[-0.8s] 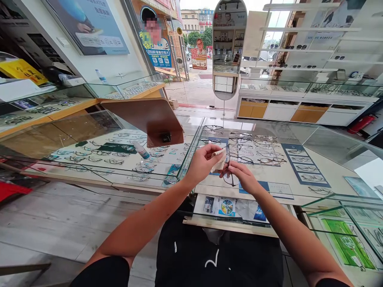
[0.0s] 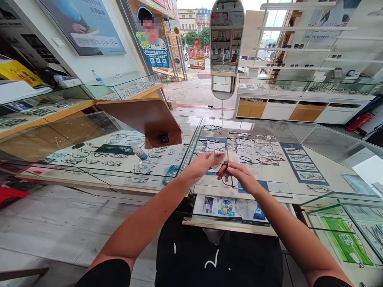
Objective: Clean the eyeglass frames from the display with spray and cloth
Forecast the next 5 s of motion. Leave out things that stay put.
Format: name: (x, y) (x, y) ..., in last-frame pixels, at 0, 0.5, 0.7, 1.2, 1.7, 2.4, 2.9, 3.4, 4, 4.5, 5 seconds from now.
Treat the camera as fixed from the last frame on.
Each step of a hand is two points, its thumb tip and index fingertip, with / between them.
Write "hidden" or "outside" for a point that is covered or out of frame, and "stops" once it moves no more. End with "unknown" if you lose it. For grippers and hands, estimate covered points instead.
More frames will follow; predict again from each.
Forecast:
beige cleaning cloth: (219, 156) (236, 159) (236, 159) (232, 157) (233, 157) (234, 157) (232, 158) (217, 155) (229, 172) (233, 171) (231, 169)
dark-rimmed eyeglasses: (227, 166) (228, 168) (228, 167) (229, 166) (229, 166) (228, 165) (227, 167) (236, 160) (236, 158) stops
left hand: (226, 156)/(222, 164) (230, 162)/(227, 160) (231, 158)/(225, 159) (230, 167)/(228, 155) (226, 155)/(224, 153) (224, 150)/(226, 155) (224, 150)/(225, 156) (212, 149)/(215, 151) (233, 164)/(237, 165) (240, 169)/(240, 163) (233, 159)/(236, 159)
right hand: (226, 168)/(219, 175) (227, 168)/(219, 176) (227, 169)/(219, 177) (228, 167)/(220, 172) (230, 167)/(221, 173) (229, 166)/(221, 172) (227, 168)/(218, 174) (238, 162)/(228, 167) (239, 159)/(228, 160) stops

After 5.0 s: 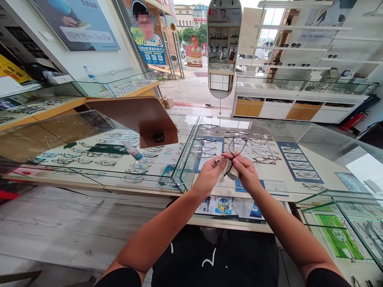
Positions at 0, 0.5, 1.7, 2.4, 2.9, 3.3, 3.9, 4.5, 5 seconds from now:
beige cleaning cloth: (227, 169) (226, 179) (226, 177) (210, 160) (224, 162) (177, 177) (165, 176) (146, 174) (146, 174)
dark-rimmed eyeglasses: (234, 155) (232, 156) (230, 157) (234, 154) (237, 151) (236, 155) (229, 160) (226, 172) (222, 163)
left hand: (229, 159)/(232, 159) (229, 161)/(230, 160) (223, 157)/(228, 160) (204, 154)/(210, 151) (232, 179)/(240, 165) (186, 153)/(184, 157) (181, 163)/(177, 150) (219, 184)/(213, 156) (213, 177)/(204, 153)
right hand: (233, 160)/(223, 157) (231, 162)/(222, 161) (229, 160)/(222, 160) (237, 154)/(230, 154) (237, 154)/(233, 158) (239, 154)/(234, 158) (235, 163)/(231, 171) (228, 169)/(227, 181) (244, 152)/(232, 153)

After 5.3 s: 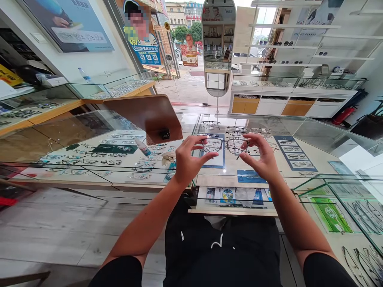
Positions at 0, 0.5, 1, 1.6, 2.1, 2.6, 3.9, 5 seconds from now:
left hand: (218, 155)/(208, 138) (221, 156)/(209, 140) (223, 156)/(209, 141) (225, 158)/(210, 143) (226, 159)/(211, 143) (224, 157)/(210, 141) (223, 158)/(209, 142) (222, 154)/(207, 138)

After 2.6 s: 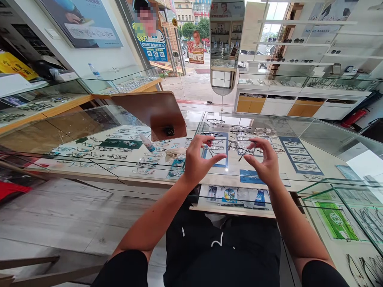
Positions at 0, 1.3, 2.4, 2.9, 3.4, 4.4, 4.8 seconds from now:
dark-rimmed eyeglasses: (232, 146) (231, 146) (230, 144) (228, 148) (228, 152) (229, 165) (226, 167)
left hand: (228, 157)/(214, 140) (227, 157)/(214, 141) (226, 153)/(211, 136) (224, 156)/(209, 141) (223, 158)/(210, 142) (222, 170)/(220, 155) (223, 173)/(220, 158)
right hand: (244, 155)/(249, 142) (243, 156)/(246, 141) (240, 155)/(247, 138) (253, 149)/(248, 143) (253, 152)/(244, 147) (233, 168)/(231, 169) (232, 169)/(230, 170)

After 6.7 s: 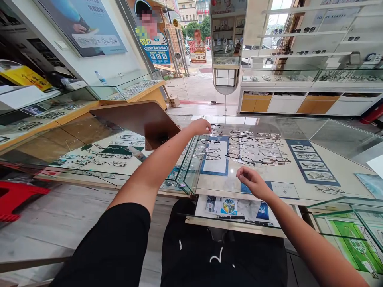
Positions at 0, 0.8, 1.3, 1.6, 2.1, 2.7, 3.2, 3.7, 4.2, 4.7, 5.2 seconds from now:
thin round-rimmed eyeglasses: hidden hidden (216, 126) (217, 125) (216, 147) (218, 179) (215, 176) (210, 183) (209, 180) (197, 176) (216, 181)
left hand: (209, 133)/(210, 133) (211, 132)/(211, 130) (214, 129)/(212, 127) (214, 123)/(213, 123) (217, 143)/(215, 145) (220, 172)/(221, 173) (215, 173)/(216, 173) (214, 175)/(214, 176) (213, 175)/(213, 175) (199, 168)/(201, 167) (216, 181)/(217, 180)
right hand: (238, 175)/(238, 178) (236, 179)/(234, 173) (236, 180)/(234, 172) (235, 180)/(234, 173) (237, 180)/(241, 174) (223, 179)/(230, 177) (239, 173)/(242, 173) (242, 179)/(238, 179) (230, 182)/(223, 177) (233, 186)/(232, 188) (221, 193)/(220, 178)

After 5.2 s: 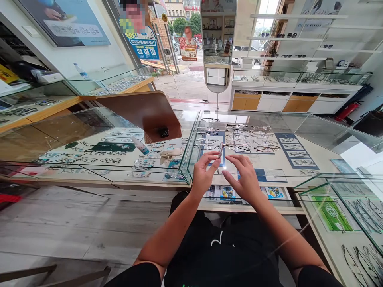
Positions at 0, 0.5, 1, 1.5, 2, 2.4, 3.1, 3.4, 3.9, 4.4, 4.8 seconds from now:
thin round-rimmed eyeglasses: (223, 155) (223, 158) (244, 157) (242, 160) (236, 160) (228, 162) (233, 156) (233, 155) (239, 156) stops
small spray bottle: (141, 147) (141, 147) (141, 147) (149, 149) (159, 153) (207, 159) (216, 165) (216, 166) (147, 145) (136, 151) (143, 155)
left hand: (220, 160)/(220, 161) (222, 165)/(223, 164) (150, 148)/(147, 151) unknown
right hand: (224, 171)/(223, 158) (221, 170)/(217, 161) (236, 167)/(235, 161) (239, 167)/(238, 164) (235, 166)/(231, 165) (229, 164)/(223, 168) (236, 157)/(227, 161) (237, 156)/(228, 158) (243, 156)/(236, 158) stops

